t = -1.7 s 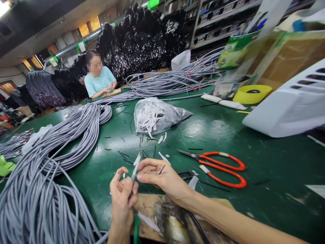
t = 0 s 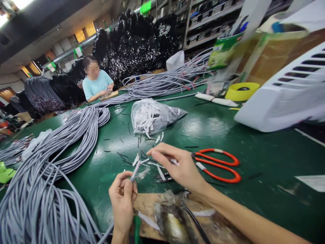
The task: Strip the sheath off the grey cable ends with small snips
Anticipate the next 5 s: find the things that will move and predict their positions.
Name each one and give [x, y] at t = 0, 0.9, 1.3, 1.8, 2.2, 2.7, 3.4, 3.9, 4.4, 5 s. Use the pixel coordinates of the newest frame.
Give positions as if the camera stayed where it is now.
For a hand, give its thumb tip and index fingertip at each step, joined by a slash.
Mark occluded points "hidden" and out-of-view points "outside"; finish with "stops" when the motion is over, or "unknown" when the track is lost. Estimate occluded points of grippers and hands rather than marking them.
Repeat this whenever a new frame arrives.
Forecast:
grey cable: [133, 178] [135, 175] [130, 176] [149, 179] [146, 175] [136, 173] [137, 173] [141, 177] [145, 179] [150, 182]
thin metal blade tool: [151, 158] [150, 172] [158, 161] [164, 165] [162, 170] [149, 165] [157, 179] [161, 176] [165, 173] [171, 175]
left hand: [130, 177]/[131, 175] [132, 177]/[136, 169] [129, 171]/[138, 174] [150, 179]/[157, 185] [145, 180]/[155, 182] [136, 175]/[140, 167] [136, 173]/[142, 169] [142, 178]/[147, 172] [146, 179]/[151, 179] [148, 181]/[154, 179]
right hand: [148, 153]/[144, 158] [147, 170]/[143, 179] [145, 157]/[143, 164] [148, 164]/[150, 174] [146, 167]/[165, 179] [146, 163]/[152, 179] [145, 174]/[156, 193] [172, 143]/[181, 165] [150, 167]/[147, 172] [154, 169]/[160, 183]

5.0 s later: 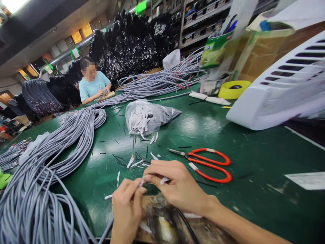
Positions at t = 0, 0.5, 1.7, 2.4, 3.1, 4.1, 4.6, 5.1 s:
grey cable: [140, 185] [124, 178] [127, 177] [128, 183] [121, 178] [128, 184] [128, 189] [135, 191]
red-handled scissors: [202, 161] [202, 161] [202, 161] [202, 161] [202, 161] [188, 158] [165, 178] [165, 187]
small black snips: hidden hidden [146, 171] [143, 169] [139, 176] [154, 179] stops
thin metal blade tool: [158, 179] hidden hidden hidden [147, 161] stops
left hand: [139, 184]/[146, 181] [125, 177]/[131, 175] [128, 179]/[133, 175] [133, 184]/[134, 180] [123, 176]/[129, 177] [131, 183]/[136, 187] [127, 187]/[137, 194] [134, 190]/[143, 187]
right hand: [142, 173]/[149, 186] [152, 193]/[148, 206] [150, 170]/[147, 169] [129, 169]/[136, 176] [123, 178]/[132, 188] [187, 160]/[182, 160] [151, 178]/[164, 179] [149, 182]/[155, 186]

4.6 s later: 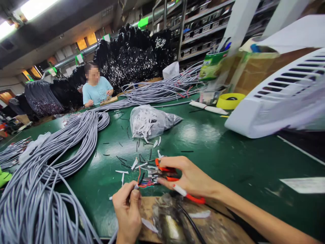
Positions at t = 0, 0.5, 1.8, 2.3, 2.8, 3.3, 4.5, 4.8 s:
grey cable: [136, 188] [143, 190] hidden hidden hidden hidden hidden hidden
grey cable: hidden hidden hidden hidden [56, 174] [100, 177] [146, 184] [139, 178]
red-handled scissors: [172, 180] [169, 187] hidden [200, 169] stops
thin metal blade tool: [148, 162] [148, 162] [148, 162] [148, 162] [148, 162] [151, 152] [156, 169] [164, 165]
left hand: [136, 186]/[144, 194] [142, 189]/[150, 188] unknown
right hand: [160, 178]/[172, 180] [157, 182]/[163, 187] unknown

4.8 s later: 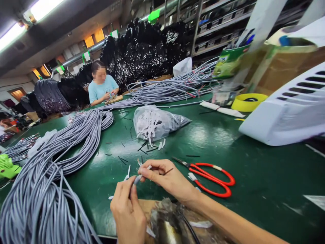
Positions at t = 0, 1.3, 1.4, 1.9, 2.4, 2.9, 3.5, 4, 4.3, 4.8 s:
grey cable: [137, 180] [131, 173] [132, 174] [132, 176] [133, 179] [127, 175] [134, 177] [128, 175] [130, 176] [127, 174]
thin metal blade tool: [160, 170] [152, 177] [152, 177] [148, 179] [142, 186] [135, 173] [139, 177] [149, 176] [149, 179] [147, 170]
left hand: [131, 186]/[136, 178] [130, 176]/[133, 168] [132, 177]/[136, 169] [132, 179]/[136, 173] [131, 178]/[135, 174] [129, 175]/[131, 175] [132, 180]/[137, 179] [127, 175]/[133, 180] [131, 178]/[138, 183] [126, 174]/[131, 175]
right hand: [137, 171]/[139, 174] [138, 170]/[145, 187] [136, 169]/[145, 188] [139, 173]/[140, 187] [138, 179]/[135, 190] [138, 174]/[139, 183] [140, 174]/[140, 185] [141, 167]/[143, 175] [139, 169]/[143, 180] [132, 176]/[136, 177]

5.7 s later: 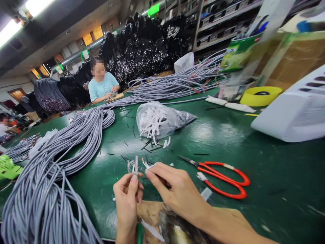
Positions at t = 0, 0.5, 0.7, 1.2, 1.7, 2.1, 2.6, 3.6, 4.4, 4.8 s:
grey cable: [135, 174] [137, 175] [144, 177] [146, 178] [145, 182] [149, 183] [141, 192] [147, 178] [153, 187] [135, 177]
thin metal blade tool: [160, 180] [160, 183] [163, 181] [169, 163] [159, 180] [166, 166] [159, 185] [173, 176] [161, 171] [167, 176]
left hand: [138, 173]/[143, 174] [143, 177]/[144, 174] [144, 178]/[147, 176] [151, 174]/[157, 182] [146, 174]/[150, 190] [154, 182]/[157, 186] [148, 175]/[149, 186] [148, 178]/[153, 190] [149, 185]/[160, 185] [139, 176]/[146, 180]
right hand: [149, 170]/[147, 182] [146, 170]/[151, 188] [152, 173]/[153, 188] [152, 158]/[150, 164] [151, 173]/[149, 183] [146, 161]/[145, 171] [146, 185]/[138, 191] [148, 174]/[152, 182] [145, 169]/[163, 188] [151, 168]/[148, 175]

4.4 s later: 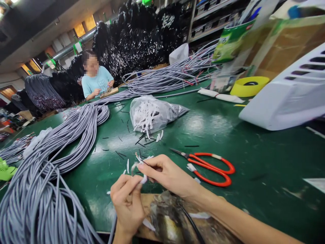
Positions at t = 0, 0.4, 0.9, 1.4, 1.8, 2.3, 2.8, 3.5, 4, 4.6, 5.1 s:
grey cable: [142, 181] [126, 172] [129, 172] [127, 172] [138, 174] [141, 177] [143, 181] [137, 177] [129, 176] [132, 185] [131, 185]
small black snips: hidden hidden hidden hidden hidden hidden hidden [157, 170] [152, 158] [150, 180] [156, 179]
thin metal blade tool: [150, 165] [155, 170] [151, 176] [151, 176] [152, 175] [154, 173] hidden hidden hidden hidden hidden
left hand: [140, 179]/[149, 179] [129, 171]/[137, 174] [132, 172]/[136, 170] [126, 171]/[135, 176] [135, 173]/[144, 183] [141, 180]/[148, 178] [140, 181]/[149, 183] [137, 177]/[128, 169] [129, 178]/[135, 173] [133, 190]/[138, 206] [131, 185]/[137, 188]
right hand: [135, 164]/[152, 181] [140, 163]/[138, 170] [134, 170]/[144, 187] [135, 169]/[149, 185] [143, 154]/[152, 170] [144, 162]/[139, 168] [150, 172]/[146, 186] [160, 171]/[156, 164] [157, 158]/[150, 158] [136, 178]/[137, 185] [137, 174]/[144, 186]

